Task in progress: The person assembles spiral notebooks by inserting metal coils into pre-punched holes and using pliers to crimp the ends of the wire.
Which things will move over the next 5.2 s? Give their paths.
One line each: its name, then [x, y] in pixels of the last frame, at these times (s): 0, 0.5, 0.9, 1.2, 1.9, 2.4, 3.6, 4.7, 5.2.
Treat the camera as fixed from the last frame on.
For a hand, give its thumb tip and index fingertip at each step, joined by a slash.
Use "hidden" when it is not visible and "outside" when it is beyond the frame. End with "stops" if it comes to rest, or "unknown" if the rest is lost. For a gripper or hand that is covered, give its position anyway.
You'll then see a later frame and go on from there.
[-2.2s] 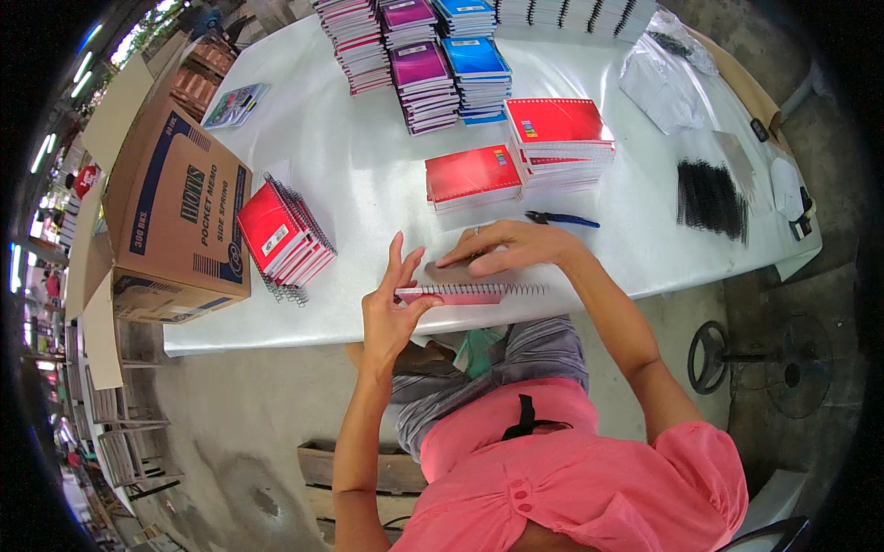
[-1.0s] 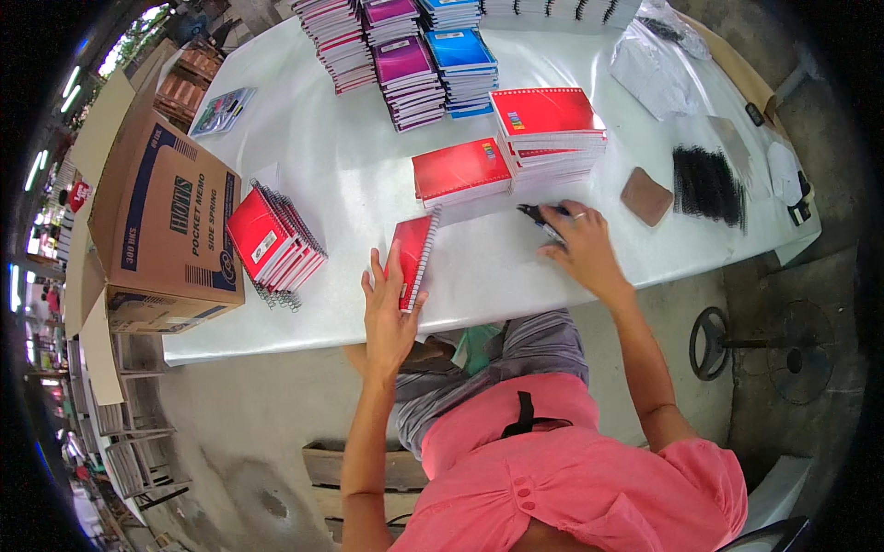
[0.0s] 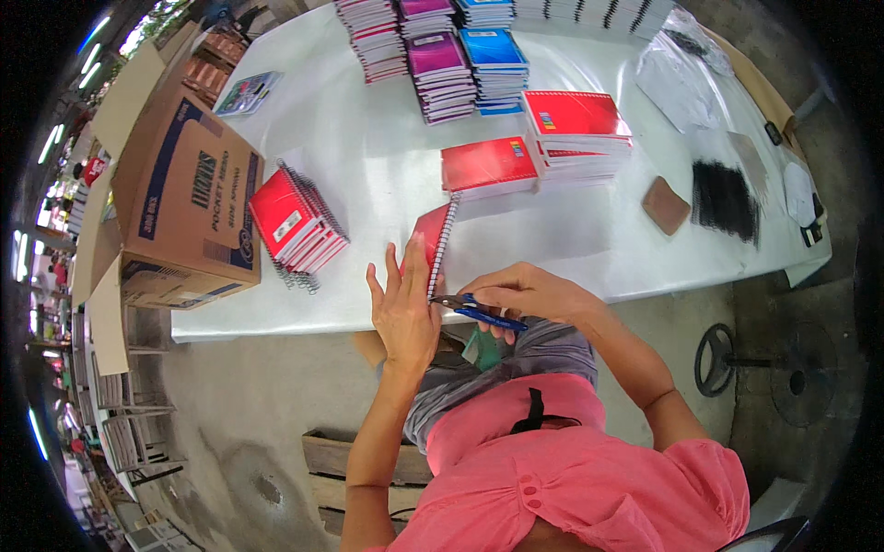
red pocket notebook: [432, 240] [280, 176] [304, 189] [254, 180] [290, 206] [287, 214] [291, 219] [284, 213] [284, 213]
red pocket notebook: [488, 163] [488, 163] [488, 163] [488, 163] [488, 163] [488, 163] [488, 163] [477, 174] [463, 269]
blue-handled pliers: [472, 309] [542, 235] [558, 227] stops
black spiral coil: [443, 248] [283, 172] [284, 196] [215, 188] hidden hidden hidden hidden hidden
left hand: [429, 282]/[418, 237] [278, 206]/[263, 172] [260, 211]/[244, 169] [224, 197]/[226, 174] [267, 204]/[254, 194] [271, 154]/[267, 184] [263, 214]/[282, 207] [490, 273]/[460, 214] [457, 276]/[430, 218]
right hand: [479, 308]/[460, 305] [546, 244]/[542, 222] [325, 195]/[316, 145] [276, 181]/[256, 163] [291, 184]/[310, 169] [327, 297]/[312, 288] [308, 188]/[318, 193] [486, 206]/[489, 179] [479, 279]/[481, 257]

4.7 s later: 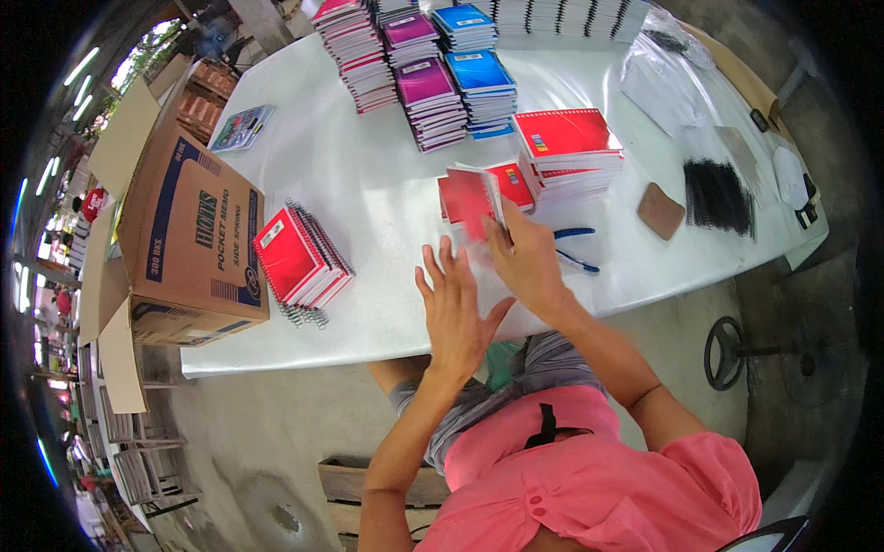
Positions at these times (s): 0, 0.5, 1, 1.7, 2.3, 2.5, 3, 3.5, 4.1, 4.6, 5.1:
red pocket notebook: [474, 201] [466, 295] [473, 302] [485, 297] [481, 296] [482, 297] [477, 296] [476, 293] [477, 302] [471, 314] [490, 301]
brown square pad: [660, 211] [660, 211] [660, 211] [660, 211] [660, 211] [660, 211] [660, 211] [660, 211] [660, 211] [617, 214] [527, 269]
black spiral coil: hidden hidden hidden hidden [688, 181] [687, 175] [559, 257] [527, 276] [532, 291] [539, 296] [555, 298]
left hand: [494, 296]/[460, 244] [462, 302]/[431, 248] [498, 298]/[493, 255] [493, 290]/[498, 248] [496, 290]/[489, 249] [494, 289]/[494, 246] [495, 286]/[493, 244] [498, 287]/[500, 242] [504, 307]/[512, 277] [490, 317]/[494, 258] [511, 307]/[483, 227]
right hand: [485, 232]/[485, 205] [484, 303]/[484, 281] [571, 230]/[571, 206] [690, 178]/[691, 176] [686, 171]/[690, 170] [685, 163]/[689, 162] [553, 268]/[545, 250] [530, 283]/[522, 276] [546, 279]/[543, 268] [646, 232]/[619, 208] [559, 258]/[525, 254]

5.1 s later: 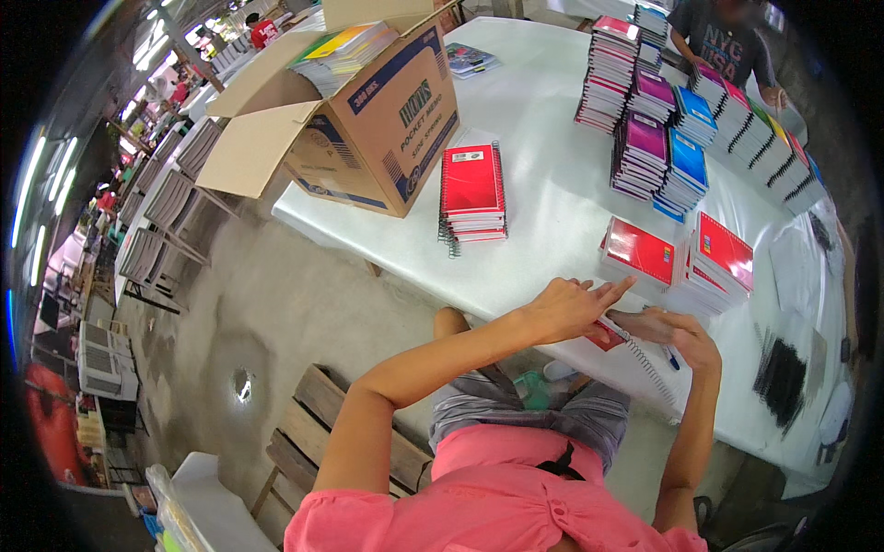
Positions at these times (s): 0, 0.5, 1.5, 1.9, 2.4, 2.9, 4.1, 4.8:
red pocket notebook: [594, 331] [599, 322] [597, 311] [597, 315] [595, 311] [588, 281] [474, 163] [474, 175]
blue-handled pliers: [670, 355] [670, 355] [670, 355] [670, 355] [670, 355] [623, 341] [633, 307] [637, 312]
brown square pad: [639, 326] [644, 313] [606, 295] [601, 292] [723, 350] [740, 372] stops
black spiral coil: [642, 362] [640, 332] [619, 315] [607, 309] [597, 298] [591, 295] [494, 170] hidden
left hand: [604, 347]/[629, 273] [602, 335]/[622, 264] [580, 312]/[580, 241] [578, 312]/[568, 239] [578, 306]/[583, 286] [576, 317]/[580, 278] [509, 205]/[475, 167] [561, 267]/[568, 227]
right hand: [668, 333]/[643, 315] [664, 311]/[632, 308] [624, 305]/[608, 292] [616, 302]/[598, 291] [709, 379]/[714, 352] [615, 354]/[629, 327] [627, 324]/[634, 303] [629, 280]/[631, 252]

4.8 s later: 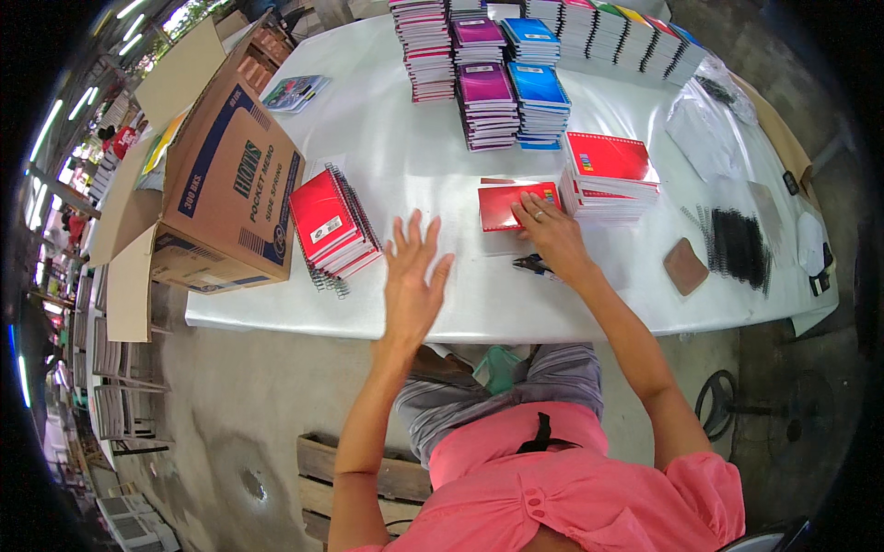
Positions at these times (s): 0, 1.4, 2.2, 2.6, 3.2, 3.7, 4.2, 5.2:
red pocket notebook: [518, 206] [491, 298] [489, 298] [492, 298] [493, 298] [495, 296] [496, 298] [485, 318]
brown square pad: [685, 266] [685, 266] [685, 266] [685, 266] [685, 266] [685, 266] [685, 266] [562, 291]
black spiral coil: hidden hidden [709, 227] [676, 239] [555, 281] [555, 281] [579, 287] [550, 328]
left hand: [446, 259]/[432, 218] [493, 304]/[442, 238] [533, 296]/[531, 256] [526, 299]/[524, 258] [525, 297]/[523, 256] [524, 296]/[522, 255] [530, 302]/[538, 261] [509, 327]/[510, 262]
right hand: [528, 231]/[517, 204] [504, 304]/[505, 286] [714, 210]/[714, 200] [682, 225]/[680, 207] [547, 285]/[541, 271] [548, 285]/[541, 276] [541, 299]/[545, 282] [582, 305]/[550, 283]

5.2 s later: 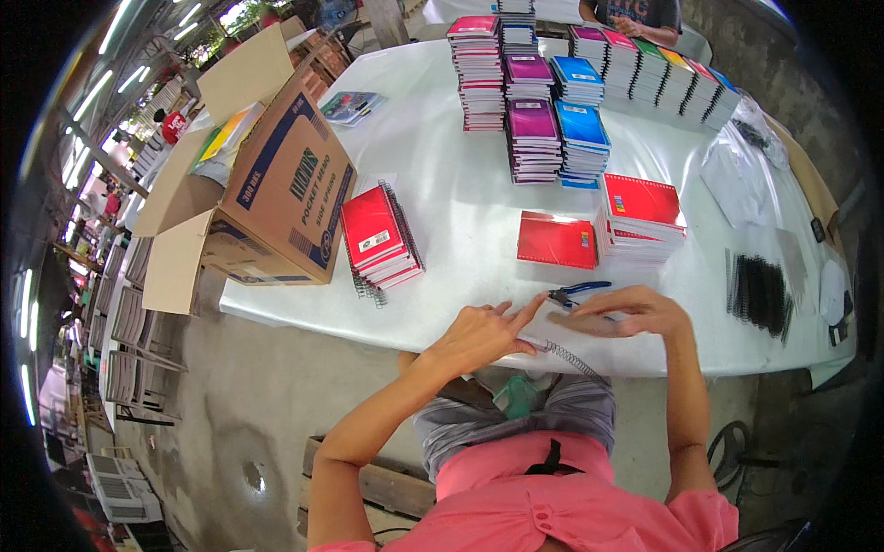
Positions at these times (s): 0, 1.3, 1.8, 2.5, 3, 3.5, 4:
red pocket notebook: [511, 342] [521, 321] [516, 311] [513, 310] [519, 310] stops
brown square pad: [586, 324] [543, 304] [536, 294] [532, 297] [527, 289] [521, 288] [641, 298]
black spiral coil: [570, 359] [565, 326] [558, 316] [551, 321] [543, 307] [533, 302] [531, 299]
left hand: [532, 354]/[540, 293] [528, 337]/[528, 267] [526, 324]/[526, 256] [507, 322]/[509, 254] [508, 312]/[486, 248] [508, 311]/[484, 252] [498, 307]/[500, 273]
right hand: [602, 338]/[575, 316] [559, 318]/[534, 298] [556, 302]/[534, 284] [546, 310]/[524, 284] [537, 298]/[519, 282] [532, 294]/[514, 280] [635, 328]/[632, 293]

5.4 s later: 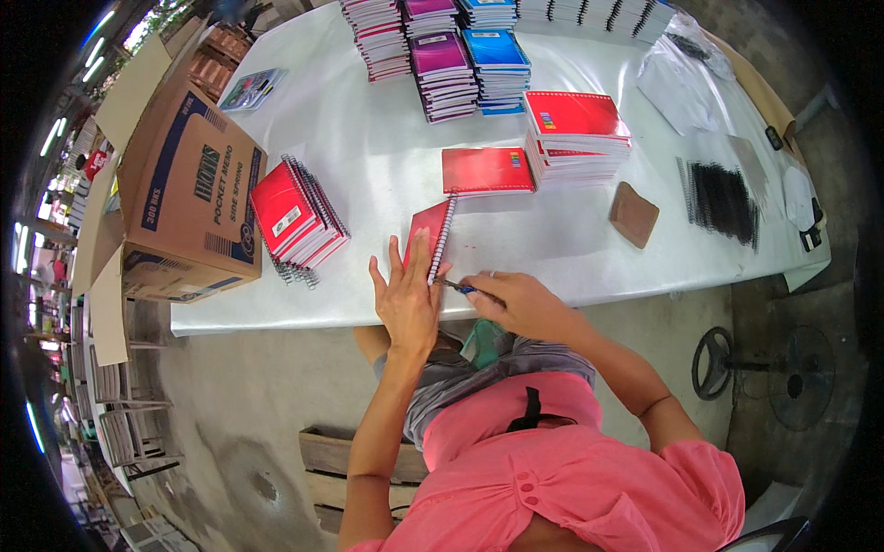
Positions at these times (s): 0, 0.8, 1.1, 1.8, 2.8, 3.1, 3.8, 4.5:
red pocket notebook: [430, 235] [293, 189] [261, 204] [281, 201] stops
red pocket notebook: [488, 170] [488, 170] [488, 170] [486, 175] [454, 271] [468, 268] stops
blue-handled pliers: [472, 291] [536, 220] stops
black spiral coil: [443, 240] [296, 178] hidden hidden hidden hidden hidden hidden
black spiral coil: hidden hidden hidden hidden hidden hidden [688, 176] [670, 170]
left hand: [437, 276]/[422, 231] [244, 199]/[266, 157] [246, 199]/[240, 182] [293, 206]/[248, 181] [447, 275]/[395, 222] [491, 272]/[479, 216] [478, 270]/[480, 226] [484, 268]/[471, 219]
right hand: [473, 307]/[470, 296] [338, 195]/[327, 153] [305, 198]/[274, 198] [485, 202]/[474, 170] [468, 276]/[470, 259] [483, 275]/[480, 251] [685, 179]/[687, 178] [653, 176]/[650, 161]

